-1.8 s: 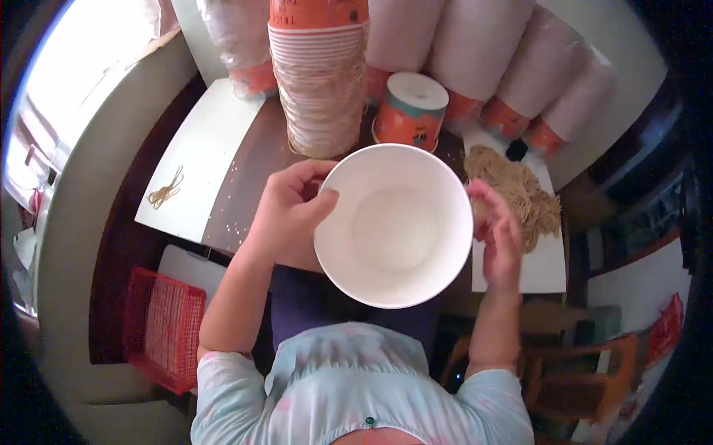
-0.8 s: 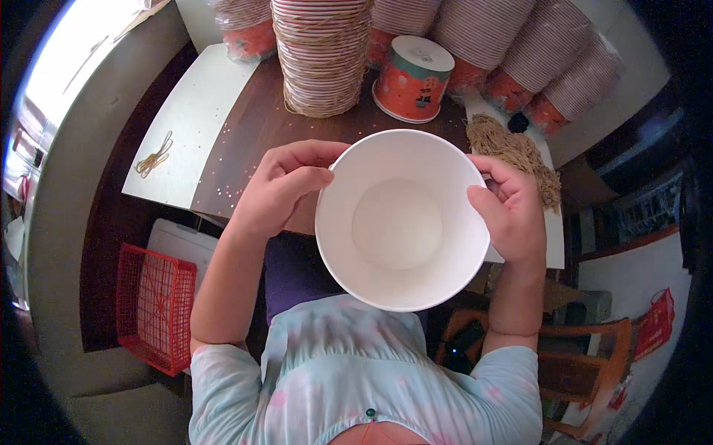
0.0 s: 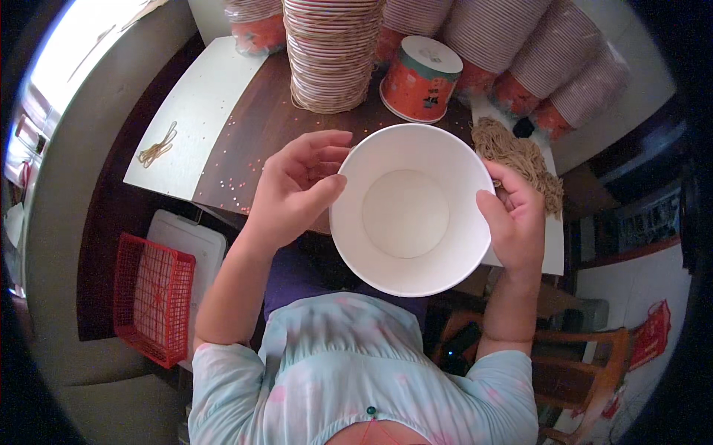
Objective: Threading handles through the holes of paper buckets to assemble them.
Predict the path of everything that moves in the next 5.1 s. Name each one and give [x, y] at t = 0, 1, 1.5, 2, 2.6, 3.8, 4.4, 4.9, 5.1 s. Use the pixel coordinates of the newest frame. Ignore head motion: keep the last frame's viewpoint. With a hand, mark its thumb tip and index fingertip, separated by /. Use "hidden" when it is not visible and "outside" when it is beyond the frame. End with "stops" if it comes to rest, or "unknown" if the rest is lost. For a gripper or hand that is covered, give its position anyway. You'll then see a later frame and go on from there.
orange paper bucket with white interior: [410, 210] [407, 218] [410, 201] [404, 215] [416, 194] [396, 247] [391, 251] [386, 246] [383, 246]
left hand: [341, 176]/[352, 144] [339, 171]/[357, 141] [342, 185]/[352, 144] [344, 163]/[351, 149] [333, 169]/[346, 147] [362, 186]/[375, 176] [371, 187]/[363, 177] [366, 178]/[355, 171] [353, 188]/[350, 168]
right hand: [481, 191]/[475, 165] [474, 190]/[464, 167] [482, 188]/[480, 160] [471, 180]/[467, 156] [491, 175]/[487, 149] [460, 196]/[442, 180] [450, 201]/[435, 185] [447, 200]/[430, 183] [446, 198]/[431, 181]

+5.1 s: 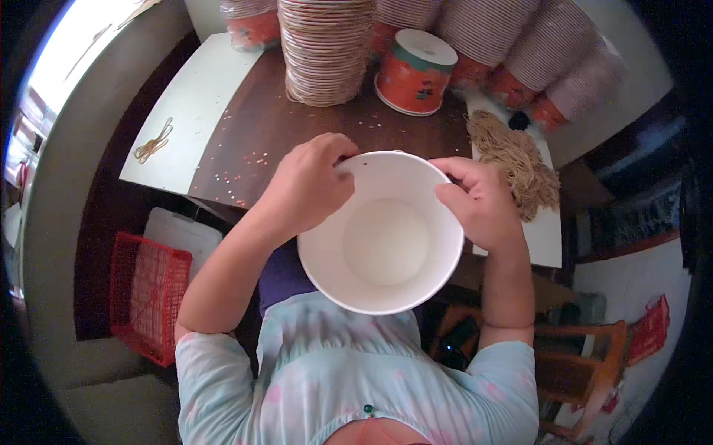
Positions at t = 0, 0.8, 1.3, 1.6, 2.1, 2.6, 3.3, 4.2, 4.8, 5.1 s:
orange paper bucket with white interior: [381, 234] [388, 208] [380, 158] [382, 162] [376, 162] stops
piece of tan twine: hidden hidden hidden hidden hidden hidden [509, 112] [514, 162] [456, 233] [425, 275]
left hand: [350, 177]/[347, 158] [350, 142]/[342, 128] [320, 120]/[321, 118] [318, 127]/[317, 126] [261, 178]/[264, 170] [259, 183]/[263, 178] [507, 112]/[506, 100] [510, 196]/[511, 172] [418, 243]/[417, 262] [426, 264]/[423, 282]
right hand: [444, 186]/[428, 169] [438, 166]/[419, 151] [485, 167]/[487, 165] [495, 170]/[495, 169] [509, 177]/[510, 178] [514, 158]/[513, 163] [532, 76]/[527, 81] [533, 149]/[529, 152] [509, 222]/[512, 213] [421, 291]/[419, 212]

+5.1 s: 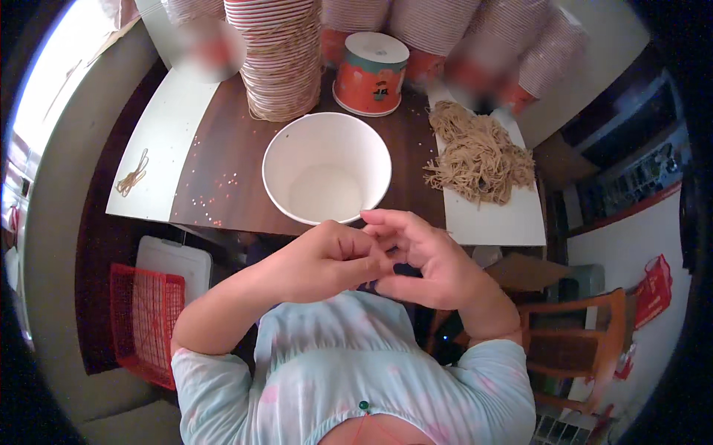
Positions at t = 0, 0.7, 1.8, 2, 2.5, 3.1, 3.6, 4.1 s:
piece of tan twine: [384, 274] [369, 254] [365, 260] [364, 261] [366, 257] [368, 279] [341, 242] [321, 282]
left hand: [383, 263]/[386, 280] [356, 248]/[366, 267] [352, 253]/[358, 267] [355, 256]/[357, 269] [353, 268]/[356, 258] [338, 307]/[346, 291] [307, 260]/[306, 253] [288, 282]/[296, 287]
right hand: [381, 289]/[369, 214] [378, 257]/[379, 245] [375, 262]/[375, 256] [373, 262]/[374, 257] [372, 261]/[374, 251] [367, 282]/[369, 274] [353, 248]/[353, 245] [329, 293]/[321, 274]

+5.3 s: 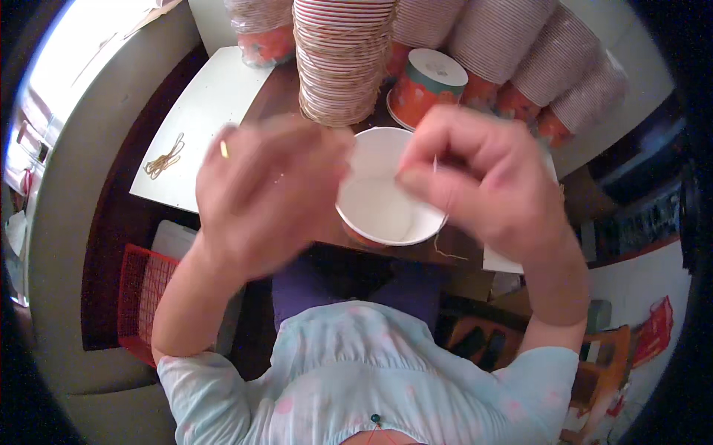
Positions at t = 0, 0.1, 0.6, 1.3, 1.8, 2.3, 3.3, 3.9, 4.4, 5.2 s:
orange paper bucket with white interior: [388, 191] [388, 191] [387, 196] [386, 195] [395, 197] [418, 187] [398, 155] stops
piece of tan twine: [439, 206] [449, 192] [423, 247] [426, 248] [427, 249] [399, 182] [393, 216] [395, 221] [388, 222] [393, 214]
left hand: [332, 169]/[333, 149] [330, 139]/[325, 117] [341, 151]/[350, 148] [343, 149]/[353, 145] [350, 155]/[359, 154] [342, 174]/[348, 177] [374, 231]/[383, 229] [388, 236]/[392, 236] [380, 237]/[376, 194] [379, 222]/[386, 203]
right hand: [411, 182]/[414, 183] [400, 130]/[399, 132] [369, 156]/[373, 161] [366, 147]/[369, 153] [360, 155]/[365, 162] [379, 193]/[385, 167] [401, 235]/[401, 228] [390, 230]/[390, 225] [390, 244]/[392, 239] [396, 220]/[402, 211]

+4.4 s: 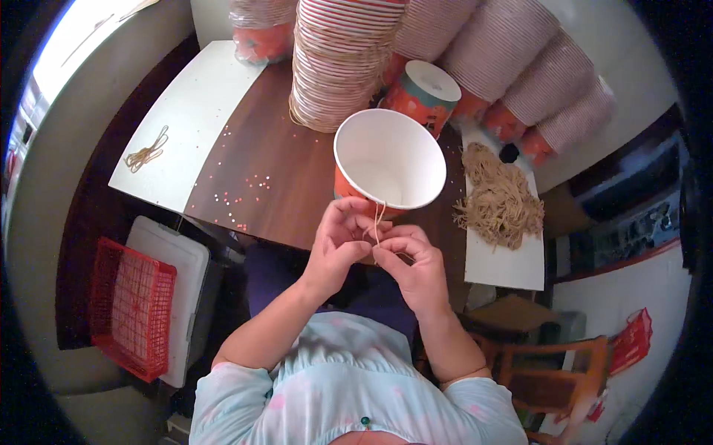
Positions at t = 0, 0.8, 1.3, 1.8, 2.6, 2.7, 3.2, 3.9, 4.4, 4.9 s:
orange paper bucket with white interior: [389, 162] [391, 166] [390, 171] [358, 159] [343, 154] [344, 154] [340, 156] [335, 156] [334, 156] [330, 154]
piece of tan twine: [377, 230] [382, 222] [374, 221] [360, 216] [348, 212] [348, 210] [343, 214] [350, 211] [349, 212] [339, 213]
left hand: [368, 245]/[366, 202] [367, 229]/[377, 211] [363, 227]/[366, 216] [358, 220]/[355, 220] [345, 216]/[344, 222] [346, 213]/[344, 222] [346, 219]/[344, 226] [351, 229]/[344, 214] [345, 224]/[343, 214] [334, 223]/[335, 217]
right hand: [377, 252]/[379, 247] [385, 229]/[391, 220] [388, 232]/[392, 224] [371, 217]/[374, 214] [367, 204]/[358, 204] [364, 203]/[355, 201] [356, 211]/[344, 208] [362, 206]/[351, 206] [362, 211]/[354, 211] [354, 200]/[344, 201]

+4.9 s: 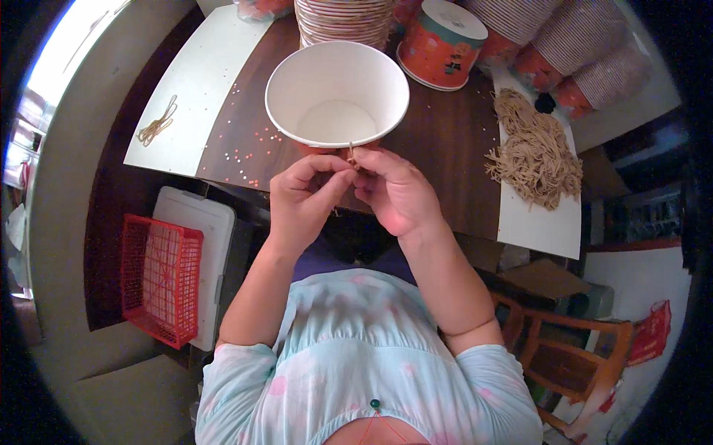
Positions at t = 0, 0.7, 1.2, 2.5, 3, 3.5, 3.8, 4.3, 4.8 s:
orange paper bucket with white interior: [336, 98] [336, 98] [337, 97] [339, 97] [341, 98] [338, 99] [339, 98] [351, 99] [398, 115]
piece of tan twine: [352, 162] [355, 158] [356, 156] [353, 160] [354, 163] [351, 183] [368, 197] [399, 211] [389, 212]
left hand: [347, 174]/[347, 167] [342, 165]/[340, 156] [342, 165]/[341, 156] [341, 162]/[348, 160] [339, 166]/[346, 166] [343, 196]/[349, 195] [358, 222]/[363, 223] [372, 273]/[381, 252] [324, 271]/[325, 268]
right hand: [368, 148]/[357, 149] [365, 156]/[363, 157] [367, 155]/[364, 159] [369, 158]/[368, 162] [372, 155]/[377, 150] [358, 169]/[356, 152] [367, 154]/[368, 146] [405, 144]/[407, 138] [460, 169]/[464, 151]

